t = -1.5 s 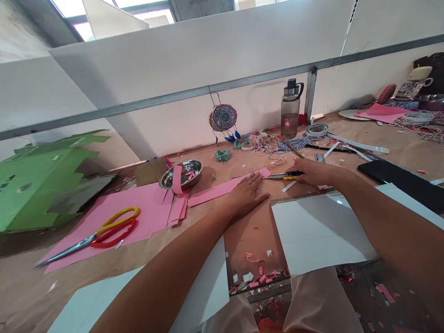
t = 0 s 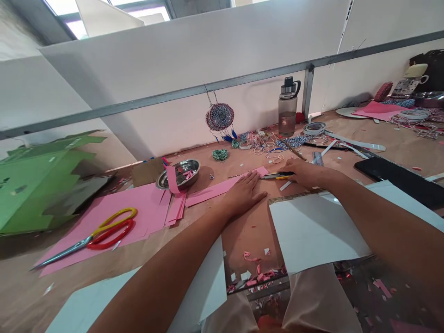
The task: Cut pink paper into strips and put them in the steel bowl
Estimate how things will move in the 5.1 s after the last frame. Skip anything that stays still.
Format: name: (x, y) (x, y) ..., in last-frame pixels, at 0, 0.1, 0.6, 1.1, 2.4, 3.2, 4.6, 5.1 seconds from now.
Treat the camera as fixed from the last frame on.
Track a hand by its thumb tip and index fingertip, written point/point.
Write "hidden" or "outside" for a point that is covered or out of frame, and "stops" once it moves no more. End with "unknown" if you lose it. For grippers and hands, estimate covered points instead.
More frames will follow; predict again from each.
left hand: (267, 193)/(260, 176) (267, 194)/(260, 175) (266, 194)/(258, 174) (266, 192)/(256, 173) (266, 193)/(256, 173) (253, 196)/(246, 177) (254, 199)/(248, 181) (257, 198)/(250, 179)

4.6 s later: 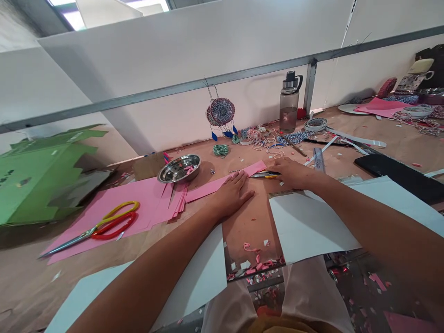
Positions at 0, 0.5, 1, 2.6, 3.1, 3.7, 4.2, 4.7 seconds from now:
yellow utility knife: hidden hidden (273, 174) hidden (268, 177) (258, 181) (247, 185) (250, 184)
wide pink paper strip: (224, 181) (226, 181) (236, 176) (241, 176) (238, 176) (238, 176) (234, 177) (238, 177)
left hand: (254, 193)/(248, 176) (256, 192)/(250, 174) (244, 198)/(239, 179) (235, 202)/(230, 182) (235, 203)/(230, 183) (235, 203)/(230, 183) (235, 203)/(230, 183) (219, 204)/(218, 187)

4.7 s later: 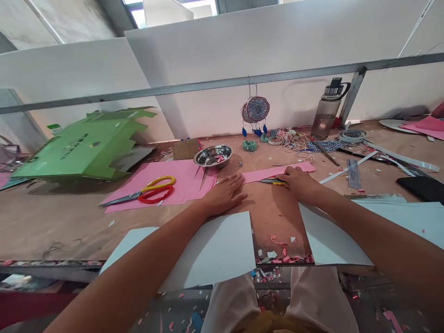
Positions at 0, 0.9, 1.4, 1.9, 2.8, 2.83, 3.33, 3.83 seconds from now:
yellow utility knife: (277, 182) (264, 184) (259, 185) (268, 193) stops
left hand: (248, 194)/(246, 179) (245, 184)/(249, 182) (244, 184)/(241, 183) unknown
right hand: (282, 184)/(276, 181) (271, 187)/(265, 185) (263, 188)/(259, 188) (268, 185)/(264, 184) (285, 179)/(283, 179) (285, 177)/(283, 178) (277, 170)/(270, 168) (287, 159)/(284, 161)

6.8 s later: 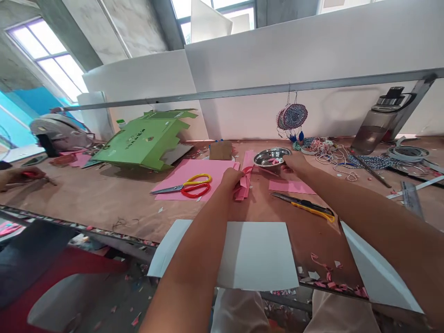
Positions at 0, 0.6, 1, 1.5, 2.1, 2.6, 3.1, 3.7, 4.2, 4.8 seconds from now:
steel bowl: (272, 158) (264, 161) (250, 160) stops
wide pink paper strip: (295, 187) (295, 187) (295, 187) (295, 187) (291, 185) (290, 189) (294, 188) (295, 189) (294, 180) (299, 175)
left hand: (245, 177)/(240, 177) (248, 175)/(242, 176) (251, 179)/(246, 174) (280, 178)/(281, 178) (292, 193)/(290, 191) (288, 189)/(284, 193) (289, 190)/(283, 190) (309, 199)/(306, 188) (313, 189)/(307, 186) (309, 188)/(304, 185)
right hand: (281, 158)/(283, 157) (278, 164)/(279, 159) (258, 164)/(258, 163) (305, 183)/(304, 182) (314, 191)/(314, 192) (324, 188)/(325, 193) (331, 191)/(331, 187) (325, 192)/(322, 193) (321, 183)/(320, 180) (332, 176)/(335, 174)

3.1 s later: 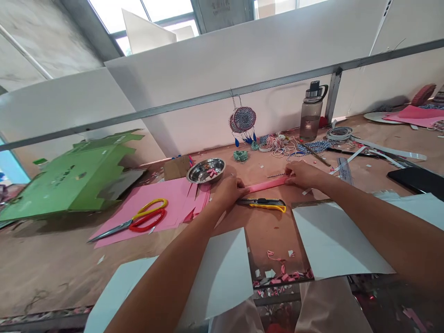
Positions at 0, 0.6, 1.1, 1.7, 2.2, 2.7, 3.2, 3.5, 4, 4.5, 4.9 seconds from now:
wide pink paper strip: (265, 184) (269, 185) (261, 177) (265, 172) (268, 167) (270, 167) (270, 170) stops
left hand: (248, 191)/(244, 193) (267, 195)/(264, 184) (266, 186)/(261, 183) (261, 186)/(258, 183) (265, 182)/(258, 184) (268, 179)/(264, 186) (269, 178)/(265, 188) (268, 177)/(265, 191) (270, 179)/(267, 191) (270, 181)/(269, 190) (268, 187)/(264, 192)
right hand: (286, 182)/(287, 178) (279, 184)/(278, 186) (272, 177)/(271, 175) (273, 170)/(279, 167) (273, 168)/(275, 157) (271, 169)/(271, 168) (272, 165)/(273, 170) (273, 165)/(276, 171) (273, 164)/(278, 172) (267, 174)/(272, 180) (272, 166)/(279, 176)

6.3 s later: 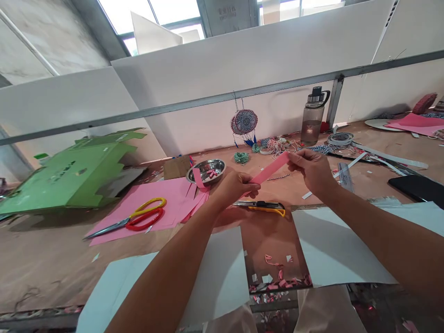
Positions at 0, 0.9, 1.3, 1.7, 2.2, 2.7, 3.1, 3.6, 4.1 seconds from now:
wide pink paper strip: (267, 171) (276, 171) (278, 170) (286, 168) (289, 164) (304, 165) (307, 164) (310, 160) (311, 156)
right hand: (291, 151)/(295, 160) (273, 173)/(275, 178) (268, 179)/(270, 183) (271, 178)/(273, 181) (271, 176)/(271, 179) (271, 177)/(274, 181) (273, 175)/(276, 178) (279, 169)/(282, 175) (281, 166)/(285, 175)

